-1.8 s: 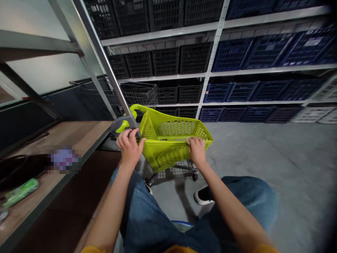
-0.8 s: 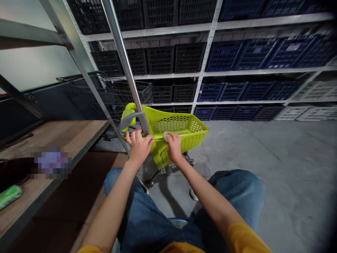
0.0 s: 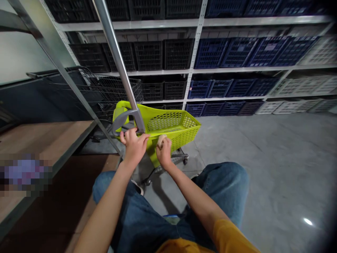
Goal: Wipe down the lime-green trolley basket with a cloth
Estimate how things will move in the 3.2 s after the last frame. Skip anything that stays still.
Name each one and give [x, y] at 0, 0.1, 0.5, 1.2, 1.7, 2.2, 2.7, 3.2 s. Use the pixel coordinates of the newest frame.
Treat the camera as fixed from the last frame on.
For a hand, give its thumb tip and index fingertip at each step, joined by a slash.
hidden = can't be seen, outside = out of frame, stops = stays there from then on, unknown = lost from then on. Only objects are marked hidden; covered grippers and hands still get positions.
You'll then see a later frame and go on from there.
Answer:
beige cloth: [161, 141] [157, 141] [160, 138] [144, 147] [147, 153] [154, 154] [157, 150] [157, 153]
left hand: [146, 139]/[147, 137] [147, 139]/[149, 136] [147, 139]/[149, 134] [135, 141]/[140, 135] [138, 143]/[143, 139] [142, 142]/[146, 134] stops
right hand: [162, 146]/[161, 140] [158, 148]/[157, 142] [163, 143]/[161, 136] [146, 152]/[141, 149] [150, 156]/[146, 155] [156, 157]/[153, 158] [161, 153]/[157, 153] [160, 157]/[155, 156]

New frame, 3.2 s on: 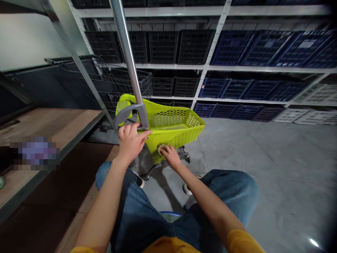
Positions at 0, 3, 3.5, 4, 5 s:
beige cloth: [161, 149] [164, 154] [178, 133] [189, 127] [166, 155]
left hand: [146, 137]/[151, 131] [164, 136]/[169, 128] stops
right hand: [164, 153]/[159, 152] [166, 155]/[166, 155] [172, 141]/[172, 141] [187, 131]/[187, 130] [169, 156]/[168, 156]

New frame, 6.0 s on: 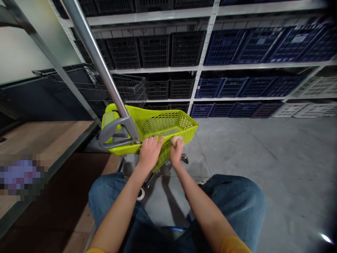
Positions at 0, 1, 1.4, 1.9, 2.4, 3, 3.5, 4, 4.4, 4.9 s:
lime-green shopping trolley: [152, 135] [151, 135] [151, 135] [150, 134] [150, 133] [148, 134] [147, 135] [142, 140] [138, 138] [137, 142]
beige cloth: [175, 141] [157, 145] [154, 161] [155, 163] [157, 161] [160, 148] [147, 138] [126, 151] [144, 148] [161, 136]
left hand: [159, 146]/[163, 137] [143, 154]/[137, 150] [145, 153]/[139, 150] [145, 153]/[142, 150] [144, 153]/[139, 148] [145, 153]/[139, 149] [132, 156]/[123, 150] [108, 141]/[113, 140] [132, 146]/[136, 142] [149, 148]/[149, 138]
right hand: [173, 147]/[173, 146] [155, 153]/[152, 151] [152, 169]/[147, 166] [155, 168]/[150, 165] [160, 164]/[156, 162] [161, 152]/[160, 152] [150, 145]/[144, 141] [130, 158]/[122, 156] [146, 153]/[139, 149] [161, 144]/[153, 140]

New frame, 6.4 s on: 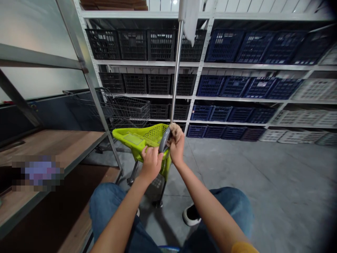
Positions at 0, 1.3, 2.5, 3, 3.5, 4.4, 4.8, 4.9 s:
lime-green shopping trolley: [148, 145] [160, 149] [166, 150] [165, 155] [158, 156] [155, 162] [154, 168] [153, 170]
beige cloth: [175, 131] [194, 159] [169, 164] [177, 161] [192, 192] [185, 189] [180, 172] [178, 165]
left hand: [161, 154]/[162, 152] [179, 160]/[180, 152] [139, 146]/[137, 154] [120, 143]/[124, 141] [156, 158]/[156, 160] [136, 154]/[129, 145] [133, 156]/[130, 144] [133, 157]/[130, 145]
right hand: [174, 139]/[173, 132] [192, 162]/[194, 157] [171, 158]/[167, 154] [178, 161]/[176, 159] [185, 178]/[183, 175] [188, 187]/[180, 183] [181, 167]/[174, 163] [178, 163]/[173, 160]

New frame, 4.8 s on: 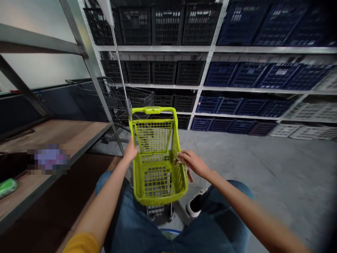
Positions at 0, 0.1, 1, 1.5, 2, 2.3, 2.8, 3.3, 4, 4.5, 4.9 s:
lime-green shopping trolley: [157, 159] [156, 161] [173, 173] [170, 171] [171, 168] [171, 169] [171, 167] [170, 168] stops
beige cloth: [183, 163] [181, 157] [173, 126] [173, 128] [155, 126] [174, 130] [149, 127] [168, 131] [160, 130] [181, 131] [154, 129]
left hand: [136, 146]/[133, 134] [136, 147]/[133, 135] [153, 158]/[149, 143] [148, 133]/[143, 120] [149, 133]/[143, 123] [148, 134]/[143, 123] [150, 132]/[143, 124] [149, 134]/[144, 122] [146, 130]/[148, 122] [150, 129]/[154, 124] [151, 130]/[152, 127]
right hand: [184, 159]/[177, 155] [181, 154]/[176, 151] [179, 131]/[173, 122] [174, 130]/[172, 128] [156, 128]/[154, 128] [178, 128]/[176, 128] [152, 128]/[149, 125] [173, 127]/[173, 128] [161, 128]/[157, 126] [183, 130]/[179, 128] [157, 130]/[154, 125]

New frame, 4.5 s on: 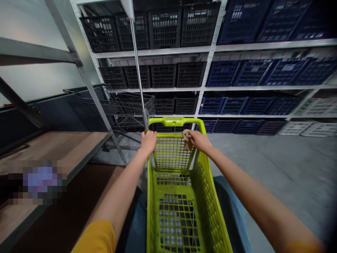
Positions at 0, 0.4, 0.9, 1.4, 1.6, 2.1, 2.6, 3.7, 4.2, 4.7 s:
beige cloth: [187, 139] [157, 139] [183, 134] [187, 137] [179, 136] [186, 137] [168, 142] [165, 141] [164, 143] [157, 141]
left hand: [153, 139]/[157, 133] [154, 140]/[154, 137] [154, 141]/[153, 137] [153, 142]/[152, 138] [154, 142]/[154, 138] [151, 142]/[151, 138] [150, 143]/[149, 139] [142, 144]/[144, 140] [141, 144]/[146, 139] [139, 144]/[132, 141]
right hand: [189, 138]/[185, 136] [161, 140]/[157, 134] [186, 140]/[182, 136] [188, 141]/[184, 136] [182, 139]/[178, 137] [186, 140]/[183, 136] [172, 142]/[168, 138] [165, 146]/[162, 140] [163, 149]/[160, 143] [157, 145]/[154, 141]

